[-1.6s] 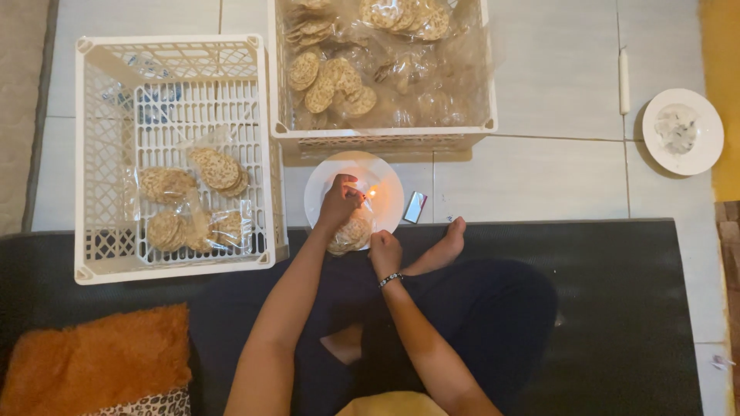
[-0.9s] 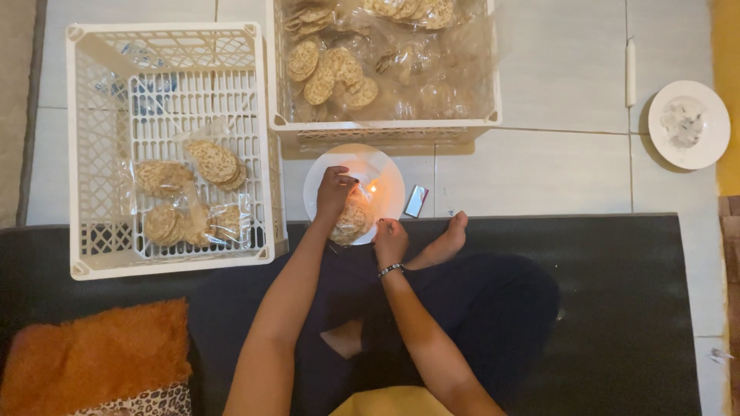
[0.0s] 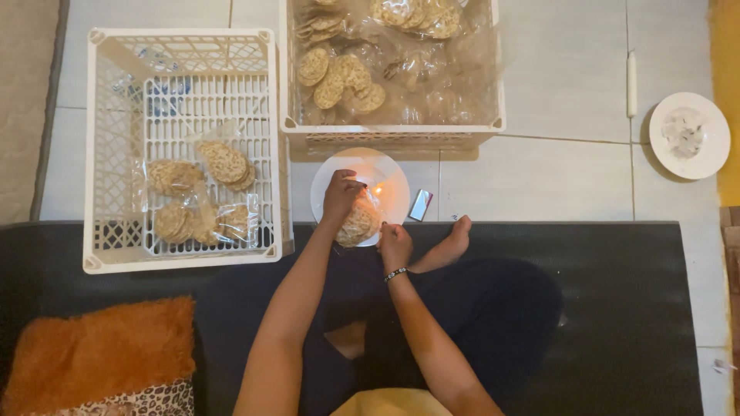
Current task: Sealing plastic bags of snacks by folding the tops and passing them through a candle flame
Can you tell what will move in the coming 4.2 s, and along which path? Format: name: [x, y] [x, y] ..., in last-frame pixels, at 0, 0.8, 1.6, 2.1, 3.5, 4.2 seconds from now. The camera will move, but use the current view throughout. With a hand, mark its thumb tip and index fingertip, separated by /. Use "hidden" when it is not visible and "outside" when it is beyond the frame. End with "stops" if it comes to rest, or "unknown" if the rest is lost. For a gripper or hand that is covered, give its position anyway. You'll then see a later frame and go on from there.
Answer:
clear plastic bag of round crackers: [360, 221] [361, 221] [361, 221] [361, 221] [378, 258] [380, 273]
left hand: [362, 188]/[355, 175] [369, 191]/[360, 177] [365, 189]/[356, 175] [367, 190]/[358, 176] [360, 246]/[365, 240] [383, 281]/[379, 255]
right hand: [384, 226]/[380, 232] [384, 228]/[378, 234] [383, 226]/[378, 234] [383, 227]/[379, 236] [403, 259]/[408, 251] [390, 268]/[389, 268]

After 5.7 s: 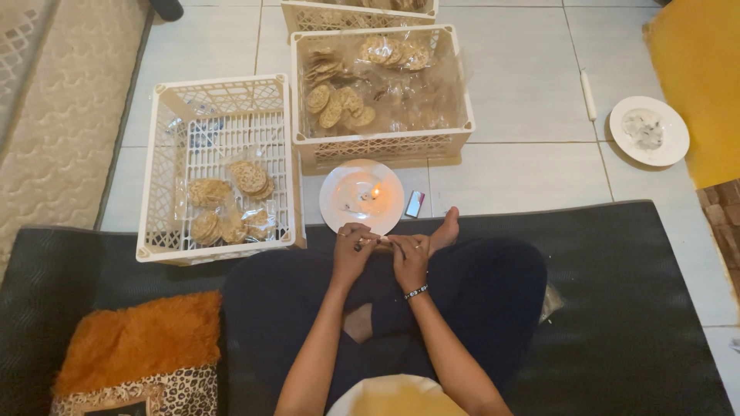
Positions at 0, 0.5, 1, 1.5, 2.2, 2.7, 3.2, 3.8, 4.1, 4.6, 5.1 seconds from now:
clear plastic bag of round crackers: [383, 244] [382, 244] [381, 245] [381, 244] [381, 246] [380, 247] [382, 245] [378, 239] [376, 235] [388, 231] [391, 225]
left hand: [378, 240]/[377, 236] [382, 243]/[380, 231] [383, 244]/[367, 214] [386, 245]/[362, 214] [380, 240]/[379, 237] [377, 239]/[374, 236] [379, 238]/[376, 237] [367, 226]/[372, 224] [364, 210]/[365, 209] [374, 201]/[372, 204] [374, 201]/[373, 198]
right hand: [394, 244]/[388, 237] [395, 243]/[387, 239] [394, 244]/[387, 239] [393, 245]/[386, 241] [390, 246]/[383, 241] [390, 244]/[385, 241] [391, 244]/[385, 240] [389, 232]/[387, 229] [387, 216]/[385, 213] [405, 202]/[409, 192] [400, 194]/[407, 183]

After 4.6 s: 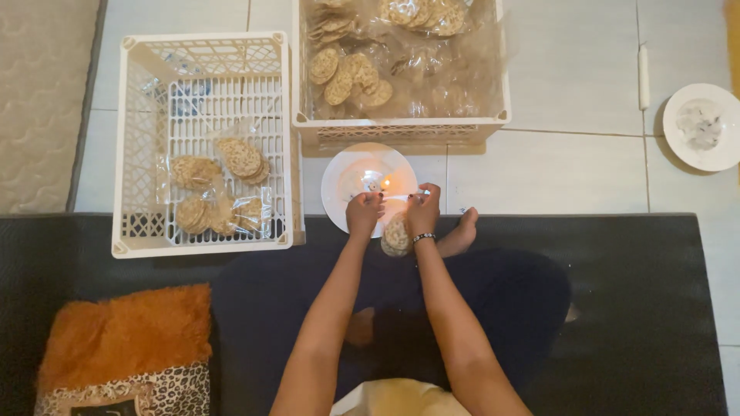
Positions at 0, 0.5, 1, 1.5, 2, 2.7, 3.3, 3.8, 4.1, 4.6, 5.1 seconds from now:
left hand: [382, 195]/[380, 197] [382, 194]/[381, 191] [378, 194]/[379, 191] [377, 193]/[378, 192] [376, 195]/[376, 192] [379, 194]/[378, 191] [380, 195]/[378, 193] [379, 195]/[376, 194] [374, 196]/[373, 192] [371, 195]/[369, 194] [367, 197]/[365, 196]
right hand: [416, 198]/[422, 187] [412, 190]/[421, 178] [413, 188]/[420, 175] [412, 188]/[420, 175] [408, 189]/[416, 176] [410, 189]/[419, 179] [413, 190]/[423, 181] [409, 190]/[418, 179] [407, 191]/[415, 179] [404, 190]/[412, 178] [398, 190]/[407, 177]

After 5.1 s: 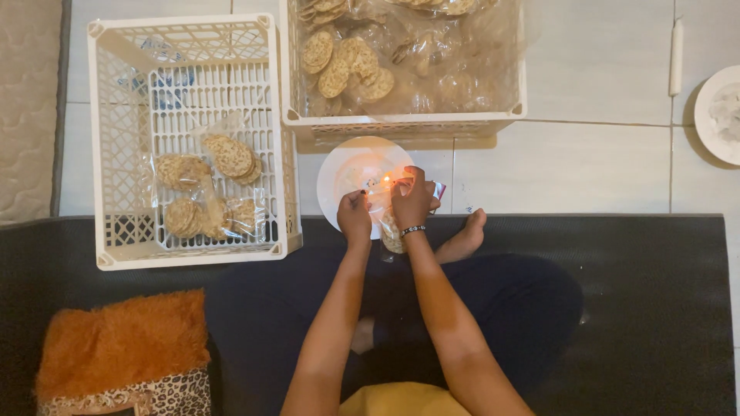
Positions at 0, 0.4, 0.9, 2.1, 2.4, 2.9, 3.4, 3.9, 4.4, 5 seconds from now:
clear plastic bag of round crackers: [388, 224] [386, 224] [386, 226] [396, 236] [405, 249] [408, 261] stops
left hand: [363, 193]/[362, 191] [359, 193]/[358, 193] [357, 196]/[355, 194] [367, 209]/[366, 206] [355, 226]/[346, 221] [402, 254]/[398, 247] [402, 261]/[391, 238] [396, 259]/[386, 238] [394, 258]/[378, 229] [387, 255]/[377, 227]
right hand: [396, 184]/[406, 170] [397, 186]/[406, 170] [397, 187]/[407, 168] [425, 221]/[419, 216] [434, 235]/[429, 233] [429, 251]/[422, 248] stops

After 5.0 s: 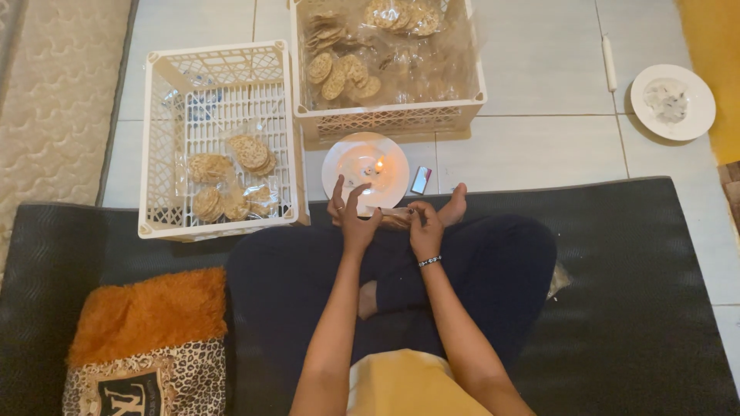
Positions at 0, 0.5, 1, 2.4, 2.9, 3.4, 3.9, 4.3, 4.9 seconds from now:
clear plastic bag of round crackers: [394, 217] [394, 218] [394, 217] [396, 216] [397, 217] [397, 216] [396, 217] [409, 222] [221, 174]
left hand: [380, 212]/[369, 187] [377, 207]/[377, 196] [378, 208]/[379, 202] [378, 202]/[367, 186] [382, 200]/[373, 188] [382, 199]/[351, 178] [363, 199]/[362, 188] [411, 226]/[403, 209] [225, 176]/[203, 177]
right hand: [414, 210]/[410, 204] [415, 211]/[410, 206] [416, 213]/[411, 205] [420, 209]/[418, 203] [420, 210]/[416, 204] [420, 212]/[416, 203] [417, 210]/[414, 204] [434, 208]/[436, 204] [419, 204]/[416, 201]

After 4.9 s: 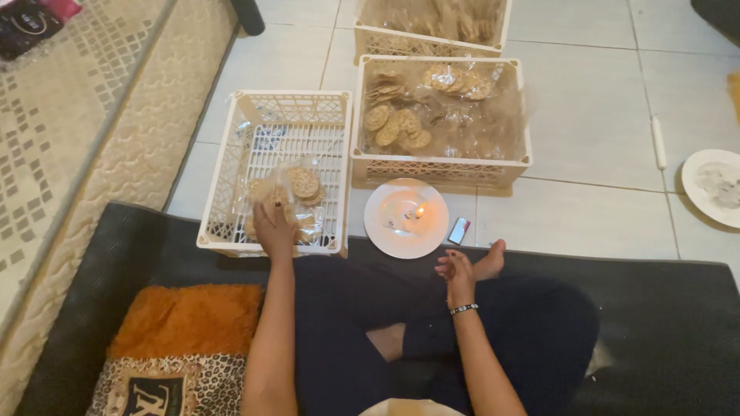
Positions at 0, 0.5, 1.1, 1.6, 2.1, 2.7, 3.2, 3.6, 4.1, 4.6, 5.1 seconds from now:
clear plastic bag of round crackers: [273, 201] [271, 202] [287, 205] [293, 206] [305, 205] [304, 197] stops
clear plastic bag of round crackers: [417, 140] [417, 140] [417, 140] [432, 140] [468, 247] [421, 413] [460, 360] [441, 303] [468, 323] [447, 250] [413, 283]
left hand: [277, 203]/[258, 201] [278, 207]/[260, 210] [285, 205]/[271, 201] [294, 209]/[269, 202] [313, 223]/[296, 206] [414, 386]/[422, 378] [396, 329]/[395, 311] [412, 274]/[402, 261] [358, 287]/[352, 278] stops
right hand: [451, 255]/[448, 250] [445, 236]/[441, 230] [430, 156]/[437, 137] [436, 155]/[440, 145] [480, 218]/[481, 197] [444, 402]/[438, 377] [500, 360]/[494, 351] [452, 276]/[444, 271] [472, 280]/[465, 285] [470, 236]/[466, 235] [422, 266]/[422, 263]

